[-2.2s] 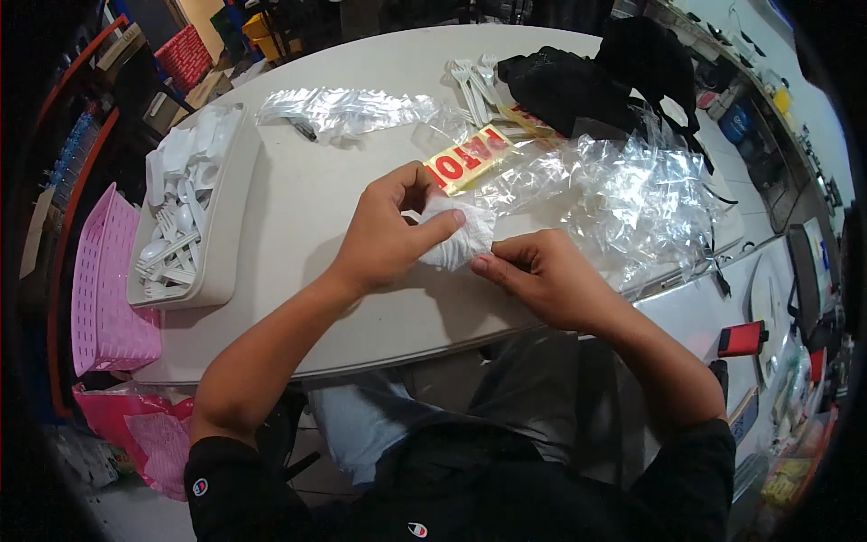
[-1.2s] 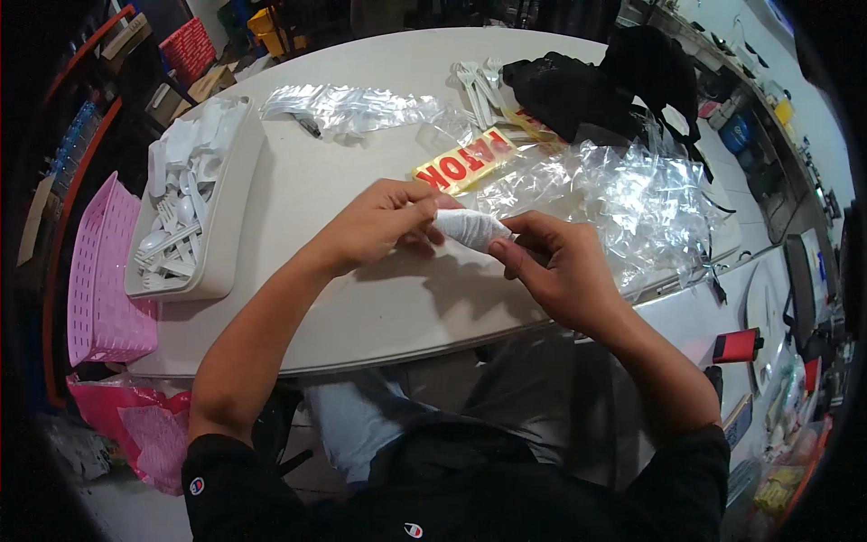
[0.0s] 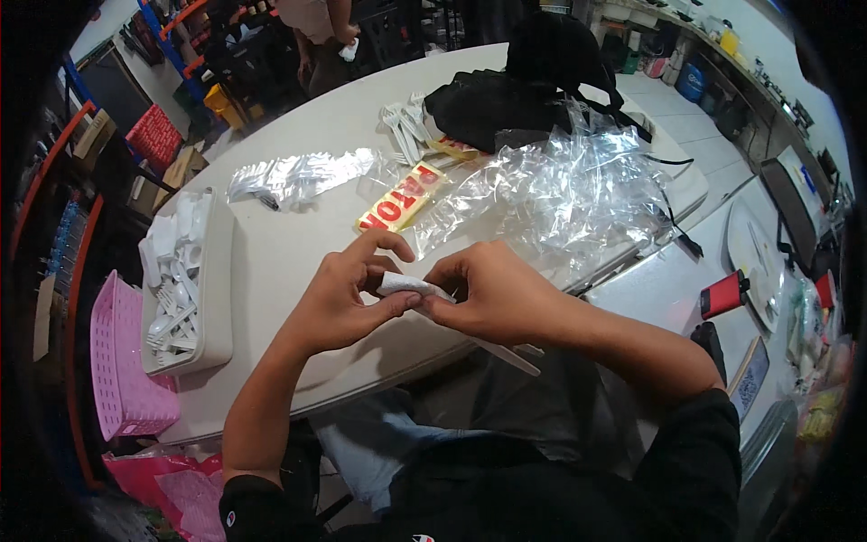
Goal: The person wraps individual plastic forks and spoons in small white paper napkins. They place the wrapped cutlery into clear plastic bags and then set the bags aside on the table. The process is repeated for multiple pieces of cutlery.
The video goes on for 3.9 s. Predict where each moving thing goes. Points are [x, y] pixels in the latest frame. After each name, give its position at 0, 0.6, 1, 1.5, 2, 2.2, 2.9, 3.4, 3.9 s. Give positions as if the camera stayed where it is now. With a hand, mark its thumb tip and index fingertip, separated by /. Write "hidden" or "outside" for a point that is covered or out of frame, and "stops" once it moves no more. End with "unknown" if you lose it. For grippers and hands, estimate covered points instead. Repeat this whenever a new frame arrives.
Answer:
napkin-wrapped plastic cutlery: [436, 295] [434, 302] [432, 302] [447, 302] [444, 302] [444, 300] [447, 298] [454, 301] [466, 276]
small clear plastic bag: hidden hidden [358, 176] [331, 275] [329, 273] [315, 285] [329, 256] [290, 283] [293, 278]
left hand: [413, 297]/[405, 253] [373, 188]/[396, 155] [351, 205]/[346, 190] [323, 217]/[302, 216] [343, 214]/[322, 194] [336, 223]/[334, 210] [345, 243]/[341, 227] [388, 271]/[381, 255] [391, 270]/[390, 247]
right hand: [429, 305]/[435, 293] [430, 303]/[426, 297] [429, 301]/[428, 295] [434, 298]/[435, 303] [433, 298]/[435, 303] [436, 294]/[437, 303] [439, 292]/[439, 301] [442, 292]/[439, 292] [451, 268]/[443, 257]

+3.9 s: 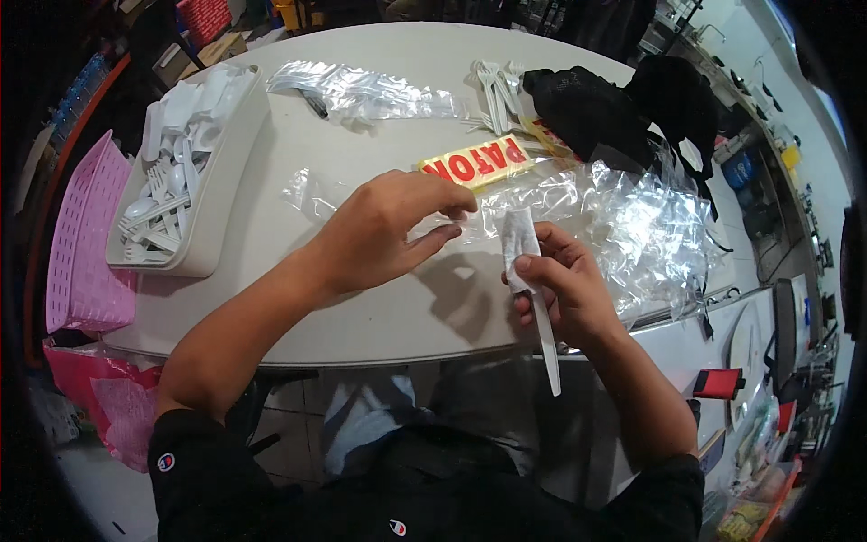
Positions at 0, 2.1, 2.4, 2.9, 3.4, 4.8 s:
napkin-wrapped plastic cutlery: [528, 276] [508, 279] [501, 286] [500, 288] [503, 291] [503, 276]
small clear plastic bag: [329, 203] [341, 201] [340, 205] [339, 201] [357, 191] [488, 195]
left hand: [449, 237]/[463, 212] [458, 235]/[473, 195] [456, 239]/[478, 195] [448, 240]/[480, 205] [455, 257]/[486, 243] [484, 233]/[467, 233]
right hand: [518, 262]/[508, 245] [504, 260]/[488, 236] [494, 270]/[479, 240] [492, 276]/[489, 240] [490, 277]/[479, 249] [491, 262]/[504, 237]

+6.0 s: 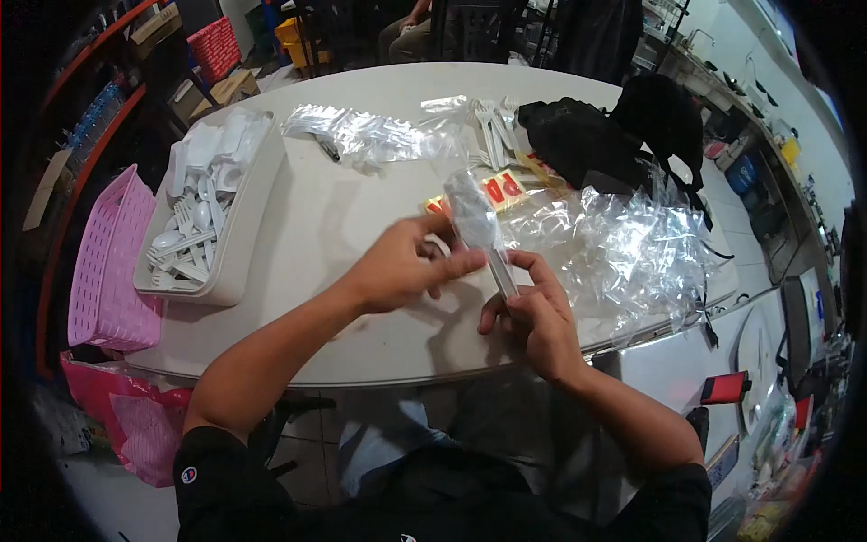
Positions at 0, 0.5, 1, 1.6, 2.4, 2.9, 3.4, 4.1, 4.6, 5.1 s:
napkin-wrapped plastic cutlery: [482, 236] [485, 236] [466, 242] [464, 239] [450, 221] [428, 249] hidden hidden hidden hidden
small clear plastic bag: [465, 190] [471, 209] [457, 226] [457, 229] [444, 213] [417, 241] hidden hidden hidden hidden
white plastic fork: hidden hidden hidden hidden hidden hidden hidden [179, 229] [135, 234] [505, 318]
left hand: [477, 266]/[469, 252] [502, 295]/[497, 281] [484, 252]/[471, 240] [485, 263]/[483, 249] [464, 232]/[460, 209] [445, 285]/[476, 257] [190, 202]/[183, 176] [184, 239]/[177, 216] [116, 244]/[114, 234] [446, 372]/[445, 353]
right hand: [512, 299]/[498, 259] [516, 294]/[516, 276] [516, 296]/[512, 283] [504, 286]/[508, 275] [494, 285]/[486, 275] [495, 285]/[484, 282] [502, 283]/[494, 279] [490, 296]/[485, 293] [484, 300]/[477, 298] [489, 326]/[456, 305]

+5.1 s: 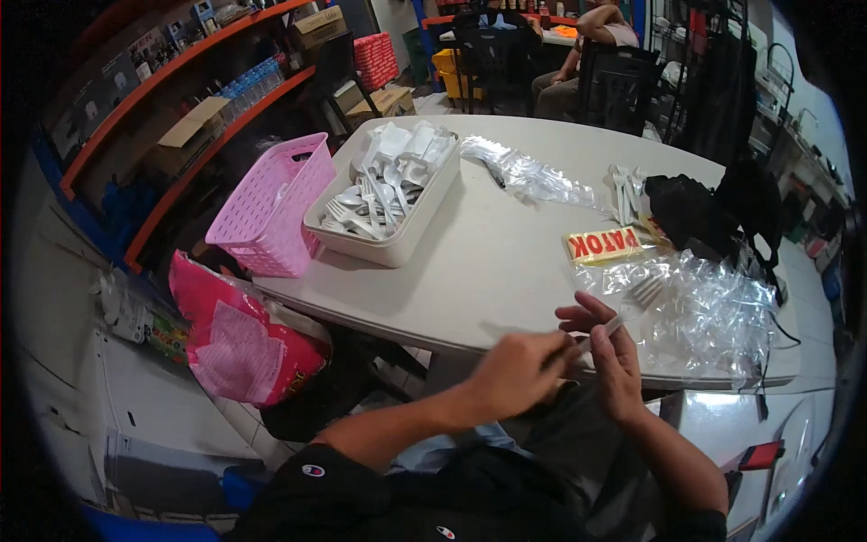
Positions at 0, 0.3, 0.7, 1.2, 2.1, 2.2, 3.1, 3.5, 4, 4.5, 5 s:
white plastic fork: [612, 322] [623, 308] [616, 301] [596, 336] [639, 281] [624, 275] [626, 286] [616, 277] [606, 280] [606, 279] [621, 279]
white plastic spoon: hidden hidden [373, 176] [601, 284] [614, 270] [619, 275] [625, 282] [616, 273] [609, 276] [608, 276] [621, 275]
white paper napkin: hidden hidden hidden hidden hidden hidden hidden hidden hidden [362, 145] [549, 176]
left hand: [559, 353]/[563, 341] [412, 188]/[413, 176] [382, 180]/[373, 169] [569, 351]/[589, 343] [612, 230]/[614, 226] [616, 242]/[619, 237] [627, 259]/[630, 254] [617, 251]/[618, 256] [436, 121]/[433, 107] [357, 148]/[351, 139] [542, 173]/[544, 159]
right hand: [601, 323]/[580, 307] [613, 309]/[588, 308] [605, 309]/[584, 303] [607, 303]/[584, 294] [638, 285]/[625, 275] [630, 287]/[626, 277] [622, 299]/[630, 300] [623, 292]/[600, 295] [610, 299]/[587, 298] [613, 297]/[588, 300] [629, 293]/[604, 286]

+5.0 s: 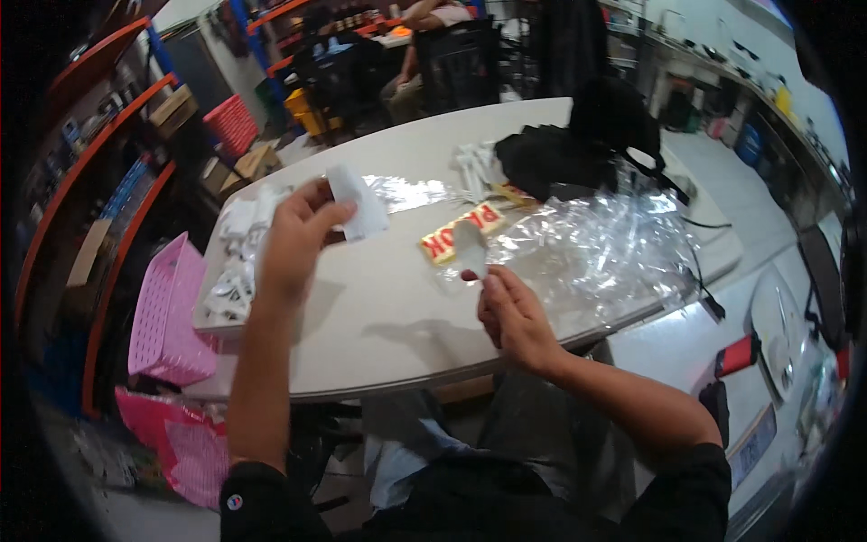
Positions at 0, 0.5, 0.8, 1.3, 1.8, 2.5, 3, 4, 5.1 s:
white plastic fork: [477, 266] [470, 269] [463, 274] [464, 277] [478, 288] [478, 283] [477, 277] [477, 282] [484, 264]
white plastic spoon: [475, 262] [472, 266] [464, 271] [464, 273] [478, 286] [479, 280] [478, 280] hidden [483, 268]
white paper napkin: [356, 202] [410, 269] [400, 285] [427, 308] [455, 323] [451, 324] [461, 316] [453, 314] [466, 302]
left hand: [345, 204]/[349, 186] [374, 280]/[398, 244] [334, 279]/[378, 268] [442, 283]/[456, 258] [457, 291]/[464, 271] [463, 291]/[464, 268] [461, 283]/[464, 264] [457, 288]/[459, 274] [441, 286]/[462, 273]
right hand: [490, 277]/[465, 278] [483, 282]/[457, 276] [473, 291]/[449, 282] [475, 290]/[465, 285] [484, 297]/[480, 263] [488, 296]/[498, 282] [489, 291]/[492, 273] [496, 293]/[479, 273] [500, 269]/[493, 260]

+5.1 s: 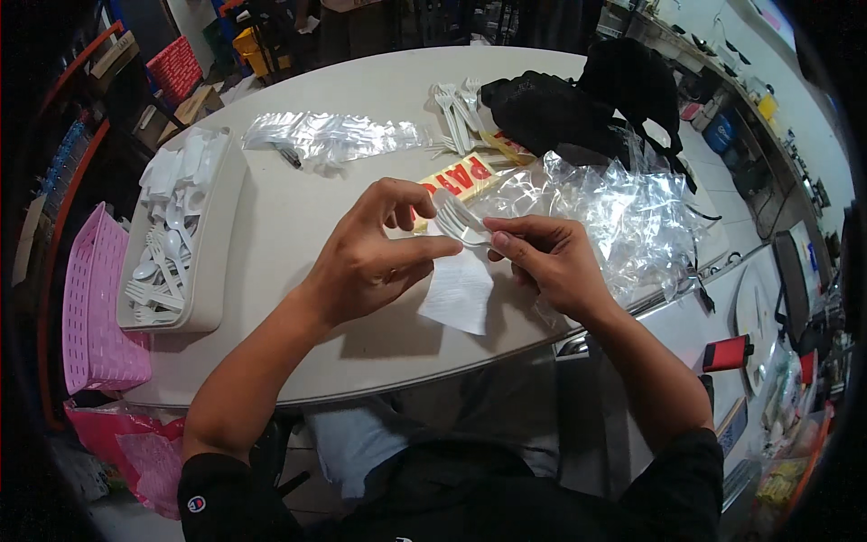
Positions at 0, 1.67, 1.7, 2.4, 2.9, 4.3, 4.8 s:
white plastic fork: [477, 233] [470, 256] [471, 256] [467, 262] [475, 266] [476, 259] [480, 259]
white paper napkin: [457, 285] [440, 271] [438, 269] [424, 281] [437, 286] [440, 276] [454, 264]
left hand: [421, 260]/[455, 247] [428, 272]/[430, 259] [426, 271]/[430, 258] [420, 262]/[444, 236] [428, 268]/[449, 245] [437, 270]/[450, 247] [447, 275]/[457, 253]
right hand: [498, 242]/[486, 228] [486, 269]/[478, 229] [486, 269]/[477, 233] [481, 278]/[471, 245] [485, 273]/[477, 234] [482, 268]/[491, 257] [477, 268]/[495, 283]

